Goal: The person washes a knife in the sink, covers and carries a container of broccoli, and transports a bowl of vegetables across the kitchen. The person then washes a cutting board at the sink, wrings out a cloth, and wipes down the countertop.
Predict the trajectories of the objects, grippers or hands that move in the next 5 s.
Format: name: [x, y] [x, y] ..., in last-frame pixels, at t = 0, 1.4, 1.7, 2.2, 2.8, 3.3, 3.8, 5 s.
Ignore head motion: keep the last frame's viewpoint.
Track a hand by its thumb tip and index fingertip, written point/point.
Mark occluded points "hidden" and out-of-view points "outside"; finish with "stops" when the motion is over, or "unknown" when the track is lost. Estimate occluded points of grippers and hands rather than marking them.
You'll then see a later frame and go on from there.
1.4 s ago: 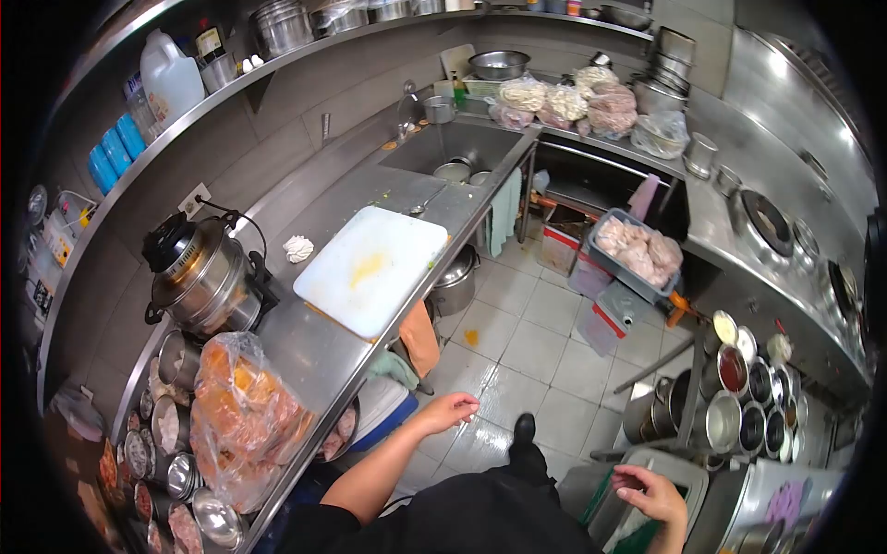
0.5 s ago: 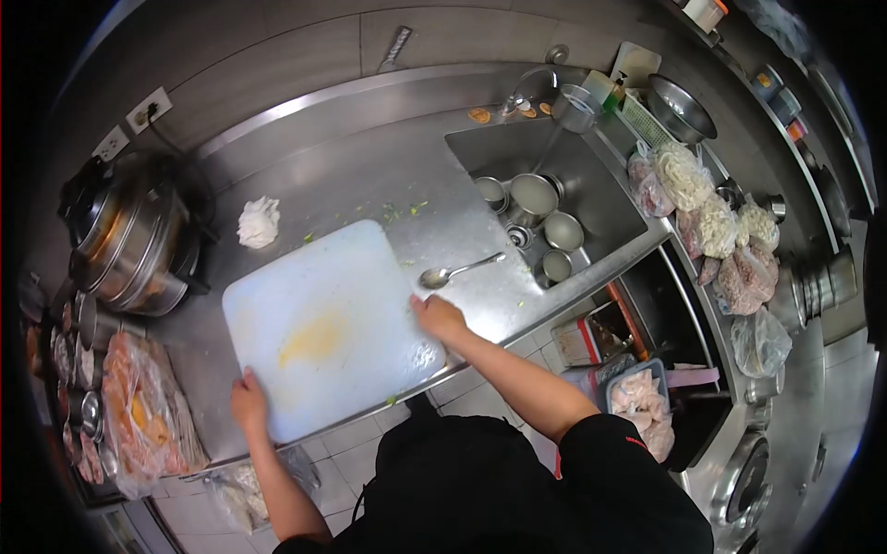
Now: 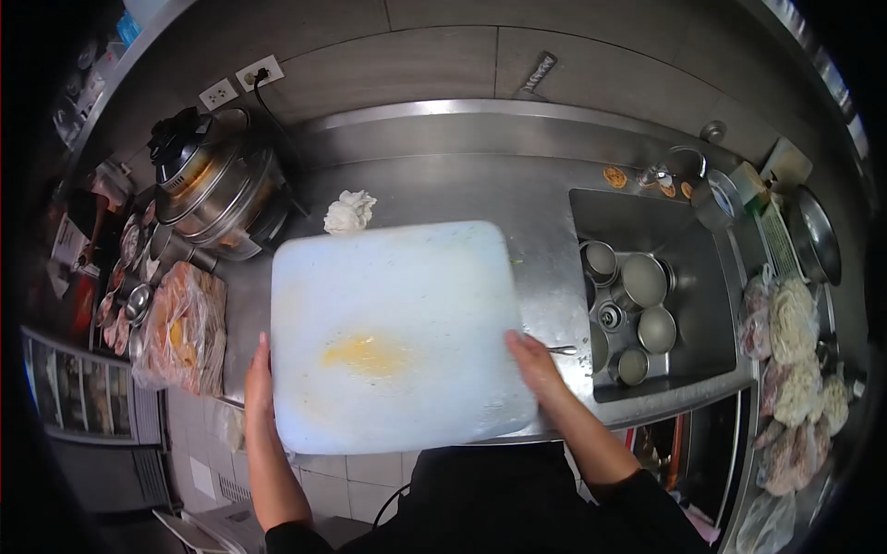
white plastic cutting board: [399, 338] [670, 277] [664, 269] [662, 276] [655, 282] [670, 260] [665, 279] [677, 283]
left hand: [260, 332]/[288, 338] [694, 308]/[680, 287] [686, 294]/[676, 275] [684, 310]/[674, 290] [673, 275]/[674, 280] [699, 291]/[683, 273] [694, 290]/[685, 279] [705, 320]/[694, 299]
right hand: [508, 329]/[494, 336] [668, 212]/[664, 215] [670, 209]/[667, 194] [688, 187]/[674, 195] [663, 182]/[649, 196] [675, 221]/[680, 213] [667, 183]/[657, 195] [654, 178]/[645, 179]

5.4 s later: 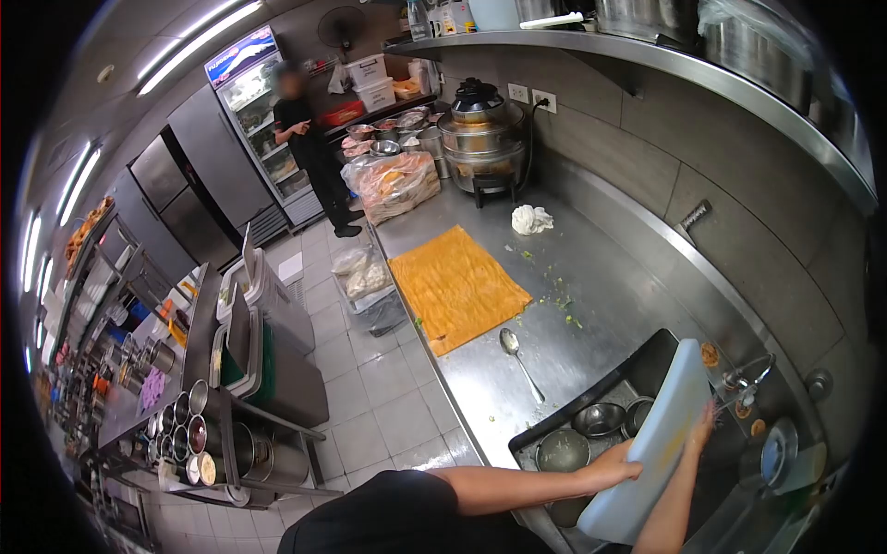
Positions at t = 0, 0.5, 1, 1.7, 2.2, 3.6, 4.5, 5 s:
white plastic cutting board: [654, 446] [660, 458] [655, 457] [645, 468] [630, 470] [563, 451] [597, 422] [429, 333]
faucet handle with white wrapping: [746, 397] [746, 397] [746, 397] [746, 397] [746, 397] [749, 394] [732, 412] hidden
left hand: [639, 467]/[653, 444] [634, 483]/[646, 454] [630, 481]/[641, 452] [617, 496]/[633, 465] [604, 489]/[618, 463] [544, 473]/[556, 445] [547, 471]/[562, 434] [337, 366]/[368, 340]
right hand: [704, 407]/[709, 398] [695, 435]/[698, 427] [686, 425]/[695, 409] [707, 358]/[699, 352] [759, 411]/[768, 407] [744, 391]/[742, 398] [654, 423]/[649, 419] [519, 368]/[541, 364]

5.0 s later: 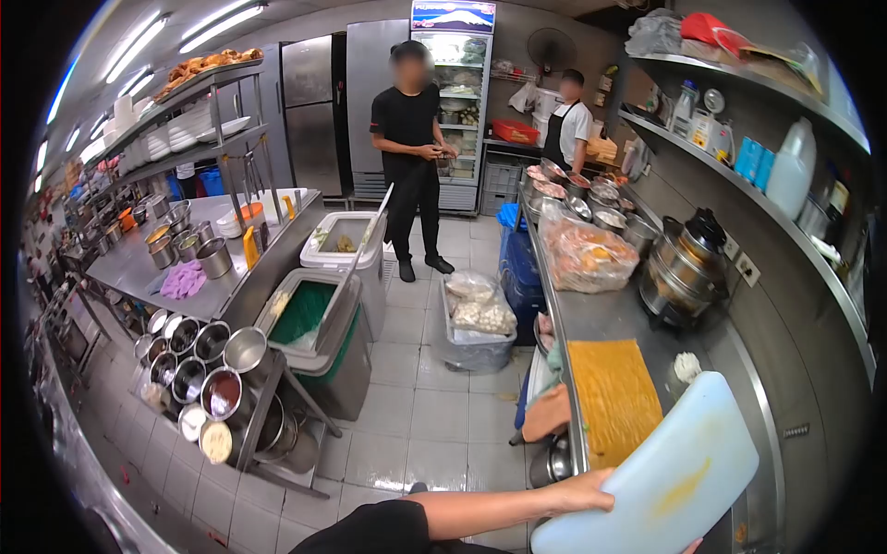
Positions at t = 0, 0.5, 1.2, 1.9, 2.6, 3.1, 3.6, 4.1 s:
white plastic cutting board: [663, 478] [558, 366] [539, 348] [536, 358] [475, 359] [462, 419] [437, 374] [506, 311]
left hand: [608, 502]/[635, 477] [487, 333]/[489, 338] [465, 317]/[471, 321] [458, 324]/[466, 331] [442, 311]/[452, 344] [421, 407]/[432, 412] [400, 381]/[409, 373] [449, 341]/[464, 316]
right hand: [697, 521]/[693, 517] [624, 414]/[626, 415] [594, 381]/[597, 375] [574, 375]/[590, 366] [488, 380]/[499, 370] [475, 442]/[471, 427] [438, 397]/[441, 376] [571, 385]/[573, 391]

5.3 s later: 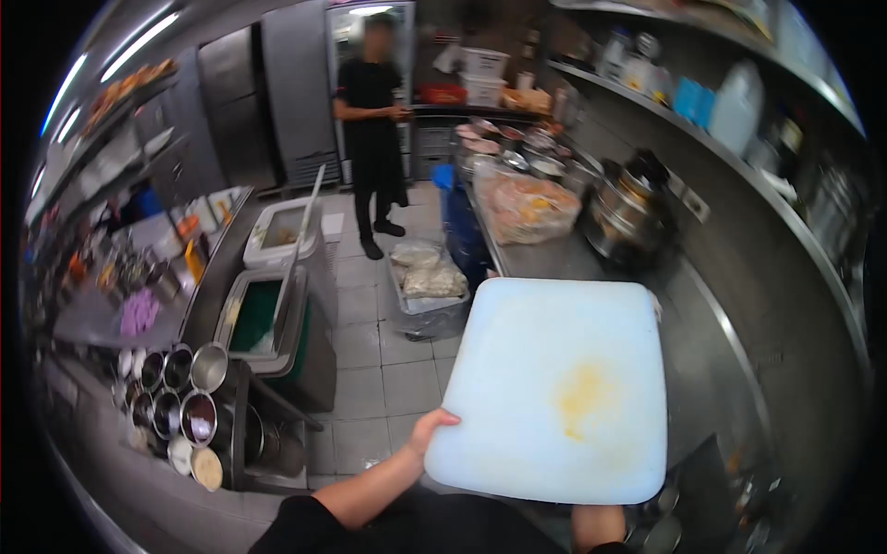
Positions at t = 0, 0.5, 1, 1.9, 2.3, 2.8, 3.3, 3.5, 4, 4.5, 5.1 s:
white plastic cutting board: [554, 391] [478, 272] [529, 190] [535, 196] stops
metal spoon: [628, 438] [628, 438] [628, 438] [628, 438] [628, 438] [649, 445] [697, 413] [697, 428] stops
left hand: [455, 416]/[479, 412] [415, 291]/[426, 277] [503, 196]/[502, 193] [474, 248]/[476, 258] [482, 320]/[479, 325] [620, 419]/[615, 422] [603, 292]/[606, 288] [596, 281]/[600, 284] stops

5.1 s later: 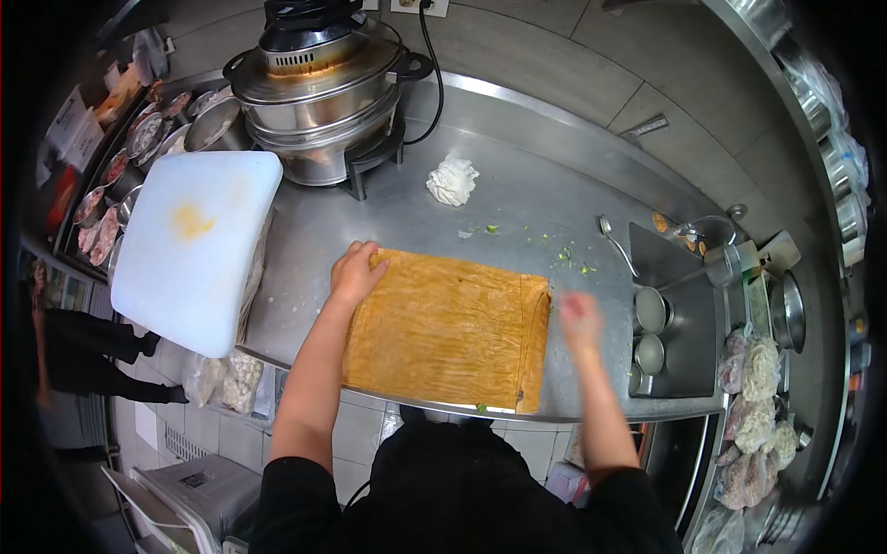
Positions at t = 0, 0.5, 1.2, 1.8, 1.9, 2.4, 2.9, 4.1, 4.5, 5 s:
orange cloth: [446, 330] [447, 331] [451, 331] [447, 334] [447, 342] [445, 353] [444, 362] [622, 326] [650, 356] [671, 344]
left hand: [386, 259]/[377, 246] [387, 257]/[377, 250] [385, 255]/[378, 248] [374, 272]/[377, 265] [366, 289]/[370, 281] [368, 315]/[374, 305] [371, 339]/[376, 328] [655, 329]/[655, 330] [693, 351]/[691, 354] [703, 363]/[703, 345]
right hand: [563, 303]/[567, 293] [475, 240]/[482, 234] [549, 267]/[554, 253] [545, 292]/[548, 291] [551, 315]/[553, 310] [548, 337]/[542, 326] [536, 356]/[533, 342] [653, 341]/[661, 323] [698, 360]/[710, 339] [708, 352]/[708, 342]

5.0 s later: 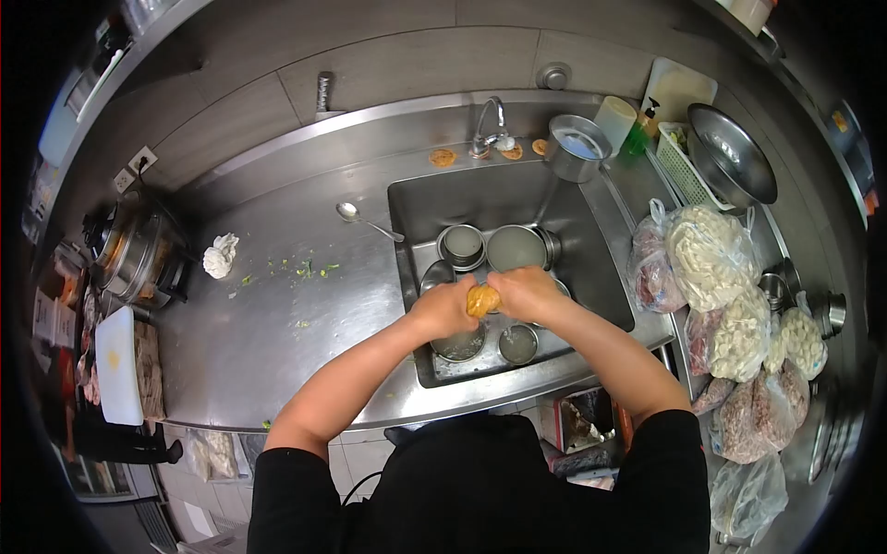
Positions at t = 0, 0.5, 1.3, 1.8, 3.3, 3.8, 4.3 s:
orange cloth: [481, 299] [507, 289] [497, 300] [474, 287] [289, 519] [306, 547] [246, 535]
metal spoon: [367, 222] [367, 222] [367, 222] [367, 222] [301, 185] [307, 197] [307, 197]
crumpled white cloth: [220, 255] [220, 255] [220, 255] [220, 255] [220, 255] [181, 287] [186, 355]
left hand: [486, 320]/[478, 292] [498, 285]/[499, 263] [511, 309]/[506, 307] [471, 298]/[456, 268] [293, 521]/[284, 525] [308, 546]/outside [247, 536]/[247, 539]
right hand: [500, 297]/[494, 283] [501, 293]/[493, 287] [510, 288]/[504, 276] [479, 290]/[472, 275] [262, 209]/[265, 193] [154, 296]/[155, 292] [158, 378]/[155, 362]

